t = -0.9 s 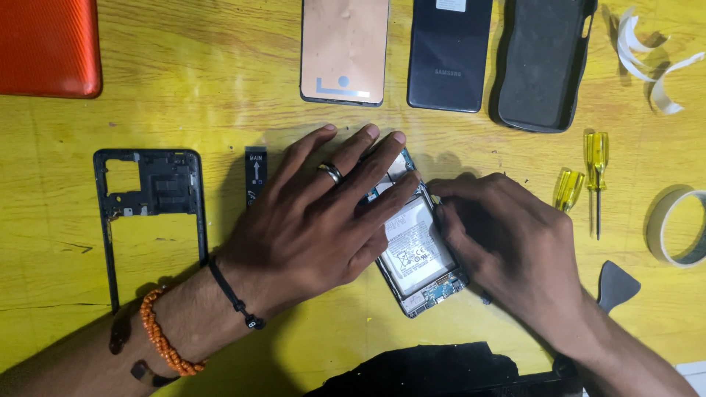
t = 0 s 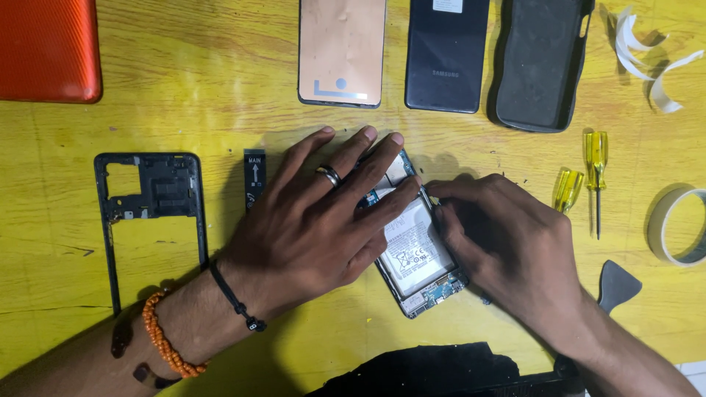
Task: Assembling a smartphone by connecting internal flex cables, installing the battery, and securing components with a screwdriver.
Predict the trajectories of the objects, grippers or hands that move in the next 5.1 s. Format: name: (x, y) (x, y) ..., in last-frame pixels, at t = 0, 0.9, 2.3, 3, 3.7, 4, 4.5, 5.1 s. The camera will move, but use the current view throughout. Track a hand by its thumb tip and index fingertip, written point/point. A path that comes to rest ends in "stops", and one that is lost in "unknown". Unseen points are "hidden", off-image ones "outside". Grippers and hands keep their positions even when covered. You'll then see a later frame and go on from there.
left hand: (388, 226)/(414, 180) (393, 235)/(412, 176) (390, 226)/(408, 182) (392, 273)/(412, 175) (402, 307)/(426, 194) stops
right hand: (440, 211)/(433, 192) (456, 203)/(452, 177) (459, 269)/(463, 234) (459, 261)/(456, 231) (477, 290)/(473, 265) (471, 277)/(466, 267) (468, 267)/(461, 258) (464, 269)/(469, 266)

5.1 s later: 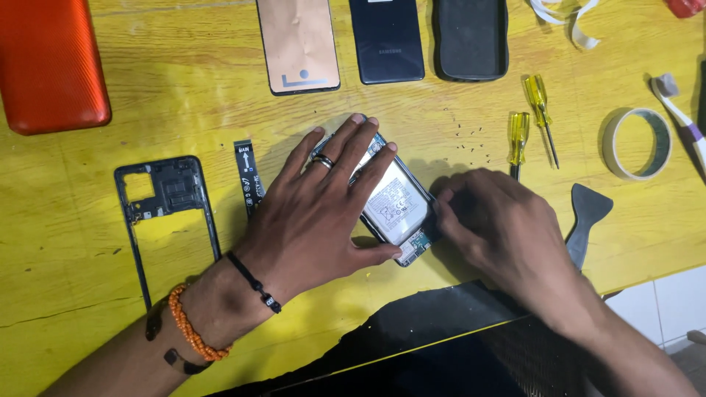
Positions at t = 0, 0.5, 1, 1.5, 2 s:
left hand: (398, 258)/(390, 146) (397, 256)/(404, 161) (399, 257)/(389, 151) (399, 257)/(408, 171) (399, 255)/(418, 183)
right hand: (440, 209)/(444, 205) (449, 223)/(455, 214) (447, 223)/(451, 214) (453, 227)/(460, 209) (456, 247)/(454, 233)

